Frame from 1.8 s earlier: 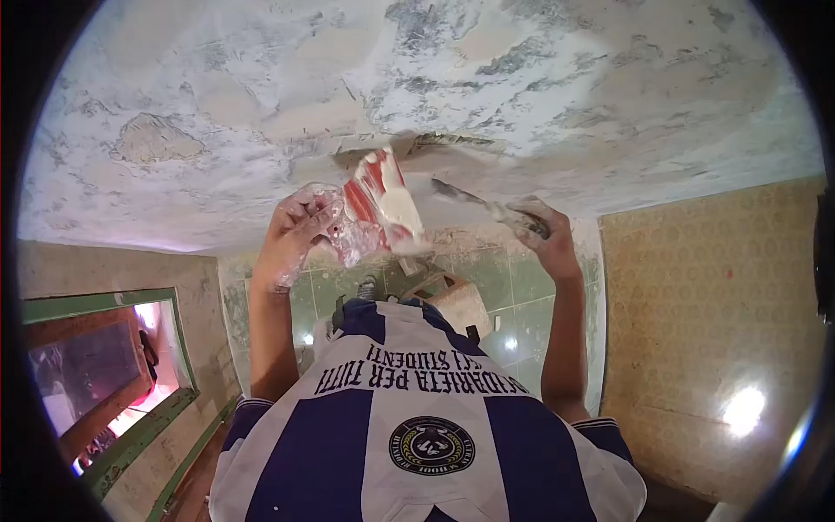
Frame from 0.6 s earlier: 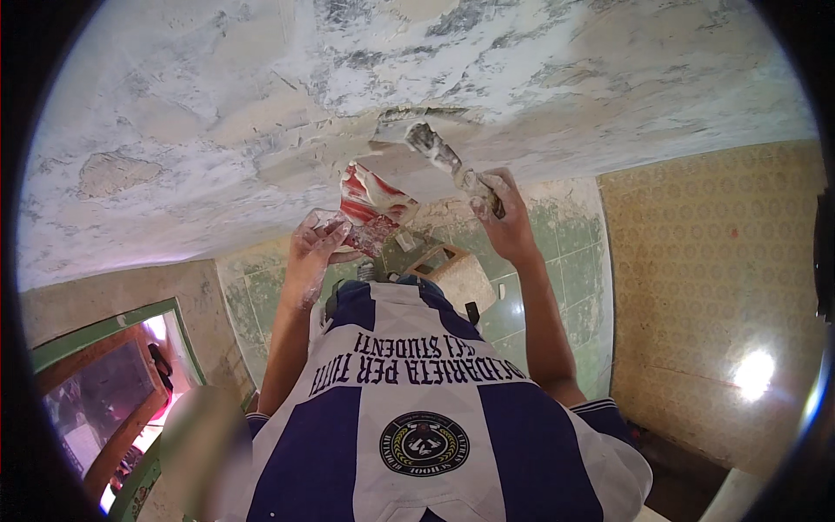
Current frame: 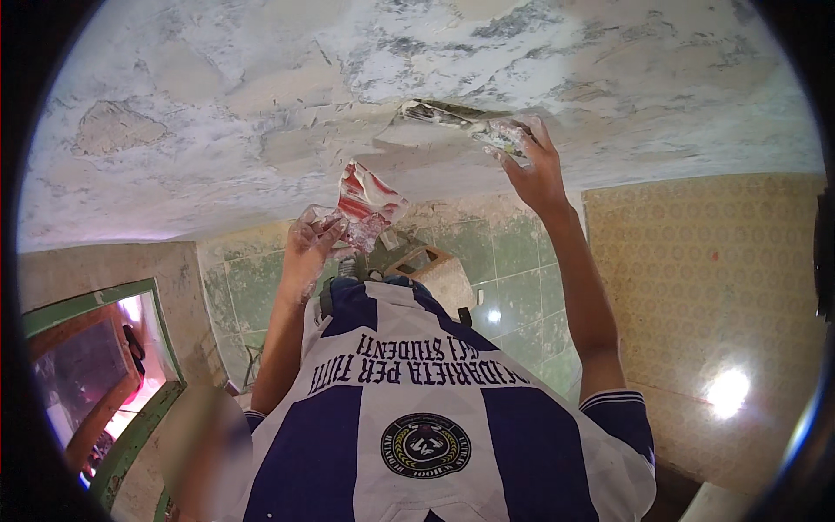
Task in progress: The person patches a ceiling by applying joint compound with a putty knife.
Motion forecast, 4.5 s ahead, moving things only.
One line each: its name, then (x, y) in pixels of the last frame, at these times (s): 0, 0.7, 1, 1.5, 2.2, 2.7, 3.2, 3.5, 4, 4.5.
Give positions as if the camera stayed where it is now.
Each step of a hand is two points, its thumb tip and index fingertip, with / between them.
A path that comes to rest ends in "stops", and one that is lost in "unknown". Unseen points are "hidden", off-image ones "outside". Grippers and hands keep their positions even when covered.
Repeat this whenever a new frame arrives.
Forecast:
red plastic spreader: (367, 206) (360, 206) (358, 207) (361, 204) (364, 207) (359, 210) (359, 216) (361, 225) (358, 272) (436, 361)
metal putty knife: (470, 123) (465, 126) (466, 124) (471, 125) (468, 127) (470, 127) (478, 127) (476, 132) (444, 183) (467, 330)
left hand: (340, 227)/(338, 216) (333, 226)/(330, 217) (333, 225)/(330, 217) (335, 227)/(330, 217) (337, 225)/(332, 215) (337, 227)/(333, 219) (335, 232)/(332, 224) (337, 240)/(336, 232) (327, 286)/(331, 277) (405, 367)/(417, 362)
right hand: (496, 150)/(501, 126) (488, 152)/(491, 128) (490, 151)/(493, 127) (495, 150)/(499, 127) (490, 153)/(493, 130) (492, 153)/(495, 132) (496, 153)/(502, 136) (489, 157)/(496, 138) (455, 212)/(458, 194) (482, 334)/(474, 329)

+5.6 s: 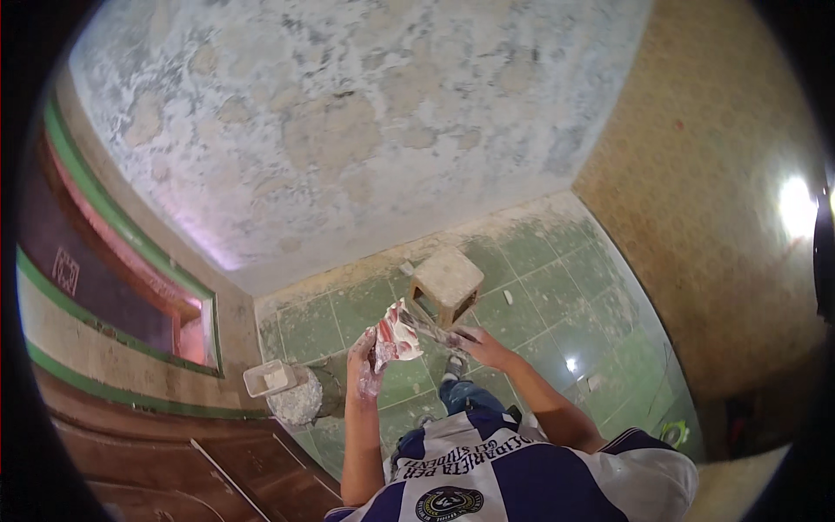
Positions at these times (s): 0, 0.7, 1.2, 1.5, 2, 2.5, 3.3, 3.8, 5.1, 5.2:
red plastic spreader: (395, 337) (509, 376) (639, 377) (657, 368) (656, 310) (648, 256) (638, 186) (631, 136) (608, 115) (608, 116)
metal putty knife: (440, 334) (605, 376) (659, 413) (669, 426) (690, 361) (692, 292) (669, 196) (646, 140) (620, 53) (620, 54)
left hand: (373, 334)/(385, 329) (493, 373)/(496, 369) (633, 372)/(633, 368) (650, 360)/(651, 359) (647, 302)/(647, 303) (639, 248)/(638, 249) (632, 181)/(631, 182) (626, 133)/(625, 135) (606, 112)/(604, 114) (606, 113)/(604, 114)
right hand: (456, 336)/(450, 332) (600, 394)/(601, 392) (648, 429)/(645, 433) (658, 435)/(655, 439) (682, 366)/(679, 370) (687, 299)/(684, 300) (669, 204)/(667, 204) (647, 147)/(645, 148) (622, 63)/(625, 53) (623, 63)/(625, 54)

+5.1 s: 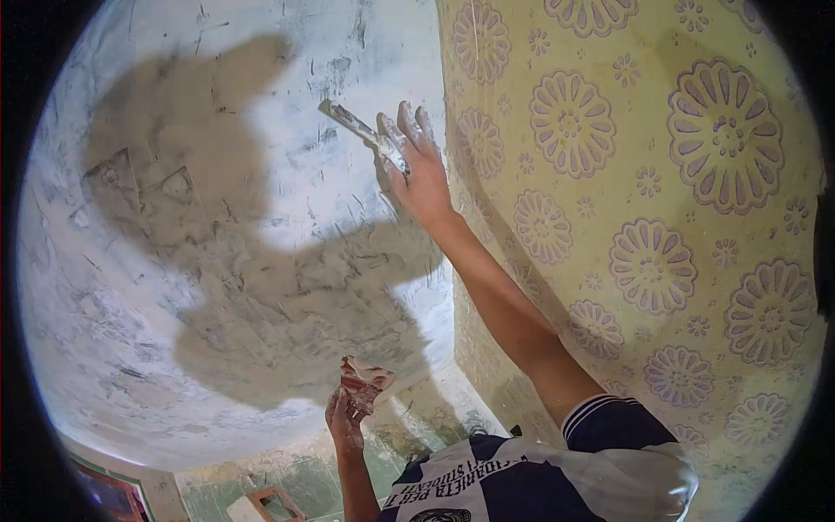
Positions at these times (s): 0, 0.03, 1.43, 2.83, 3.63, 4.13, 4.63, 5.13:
red plastic spreader: (363, 384) (364, 384) (388, 380) (355, 387) (332, 414) (361, 428) (344, 427) (356, 494)
metal putty knife: (367, 134) (367, 136) (430, 331) (275, 118) (380, 350) (424, 387) (408, 436) (402, 483)
left hand: (344, 393)/(347, 387) (343, 392)/(347, 387) (365, 388)/(369, 385) (335, 398)/(340, 396) (315, 423)/(320, 421) (339, 434)/(344, 430) (332, 446)/(335, 438) (354, 511)/(351, 503)
right hand: (395, 165)/(389, 119) (396, 168)/(390, 122) (424, 348)/(430, 343) (321, 129)/(312, 77) (375, 379)/(380, 373) (413, 408)/(425, 400) (429, 441)/(426, 450) (421, 484)/(427, 495)

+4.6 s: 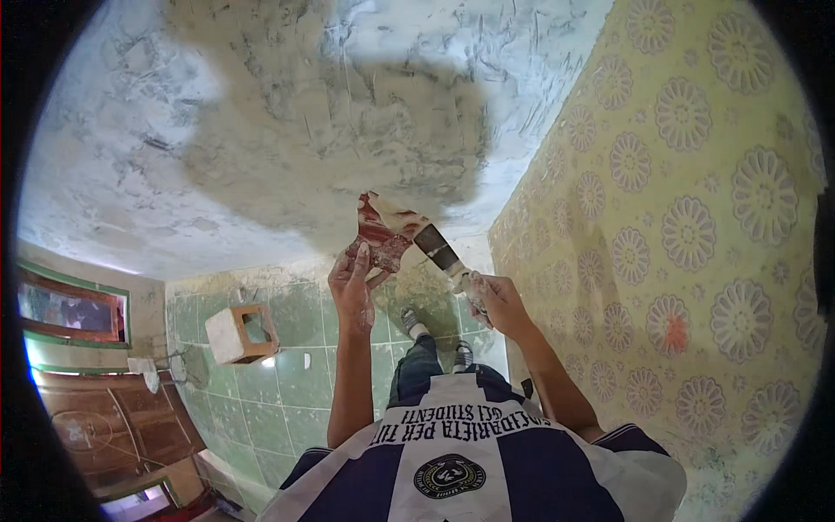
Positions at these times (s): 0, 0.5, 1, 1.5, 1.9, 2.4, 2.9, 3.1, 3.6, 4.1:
red plastic spreader: (386, 231) (366, 317) (222, 390) (182, 450) (169, 451) (149, 443) (131, 453) (125, 461) (127, 447) (115, 429)
metal putty knife: (453, 266) (421, 320) (293, 385) (212, 428) (187, 432) (146, 423) (125, 430) (123, 437) (115, 428) (109, 402)
left hand: (364, 249)/(369, 242) (354, 338)/(355, 327) (222, 413)/(224, 403) (191, 467)/(189, 460) (177, 468)/(176, 463) (156, 456)/(152, 453) (143, 464)/(135, 460) (137, 469)/(128, 464) (127, 457)/(128, 453) (113, 434)/(114, 432)
right hand: (475, 280)/(463, 291) (444, 328)/(439, 346) (305, 389)/(319, 400) (212, 427)/(232, 433) (184, 427)/(201, 433) (143, 419)/(157, 425) (122, 425)/(133, 432) (118, 431)/(129, 438) (114, 425)/(118, 428) (110, 396)/(105, 397)

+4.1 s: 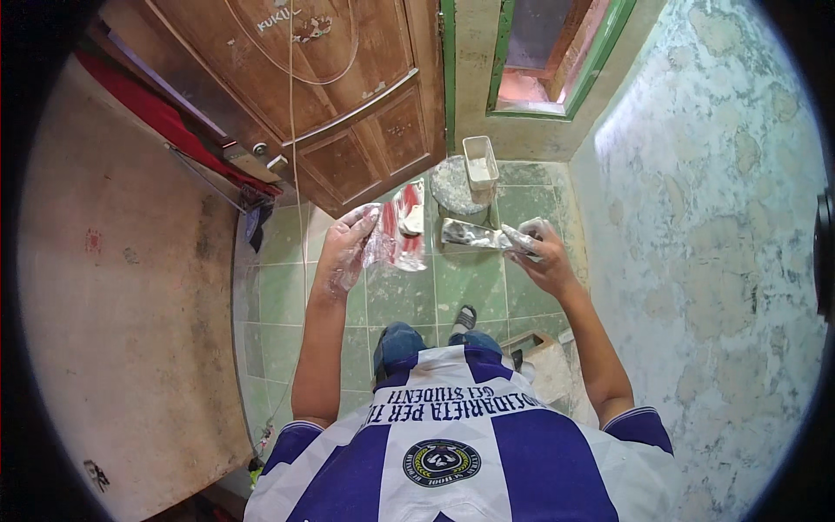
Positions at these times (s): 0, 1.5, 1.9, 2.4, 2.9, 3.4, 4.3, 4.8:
red plastic spreader: (397, 230) (423, 139) (438, 115) (447, 125) (443, 147) (434, 124) (429, 124) (425, 151)
metal putty knife: (491, 239) (482, 164) (520, 184) (484, 171) (487, 167) (539, 181) (480, 161) (495, 181)
left hand: (374, 215)/(381, 207) (403, 116)/(411, 114) (406, 109)/(406, 109) (428, 136)/(421, 130) (417, 126)/(422, 126) (404, 121)/(406, 122) (402, 126)/(398, 124) (401, 133)/(408, 133)
right hand: (513, 258)/(508, 231) (491, 196)/(500, 167) (532, 204)/(518, 205) (498, 193)/(485, 197) (499, 198)/(506, 174) (538, 208)/(537, 199) (487, 185)/(479, 182) (506, 212)/(510, 186)

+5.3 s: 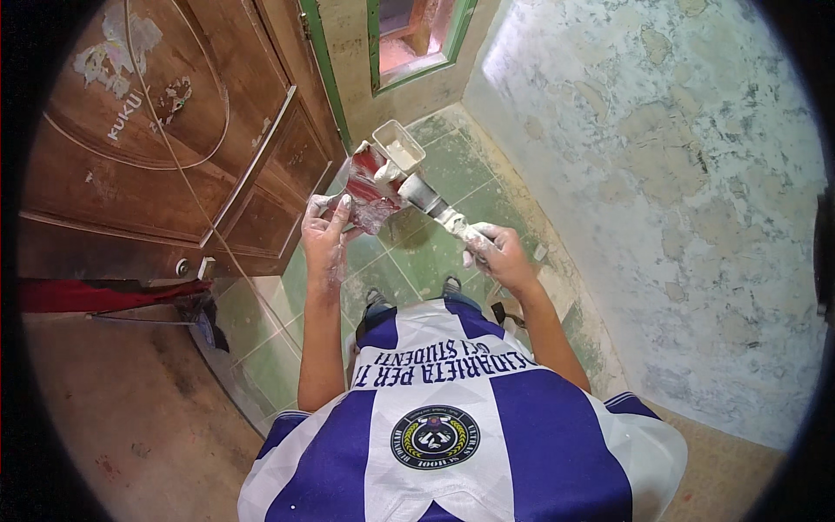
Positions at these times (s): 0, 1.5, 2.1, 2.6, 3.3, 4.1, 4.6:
red plastic spreader: (372, 189) (309, 189) (409, 169) (527, 151) (593, 134) (597, 97) (618, 109)
metal putty knife: (447, 218) (436, 204) (468, 203) (563, 188) (595, 172) (618, 120) (641, 131)
left hand: (345, 200)/(340, 203) (275, 202)/(278, 200) (375, 184)/(368, 179) (506, 161)/(510, 158) (579, 125)/(576, 122) (587, 86)/(585, 87) (609, 90)/(612, 92)
right hand: (470, 237)/(461, 236) (449, 220)/(440, 217) (495, 213)/(480, 225) (583, 204)/(568, 214) (608, 191)/(596, 192) (630, 135)/(621, 134) (644, 143)/(646, 137)

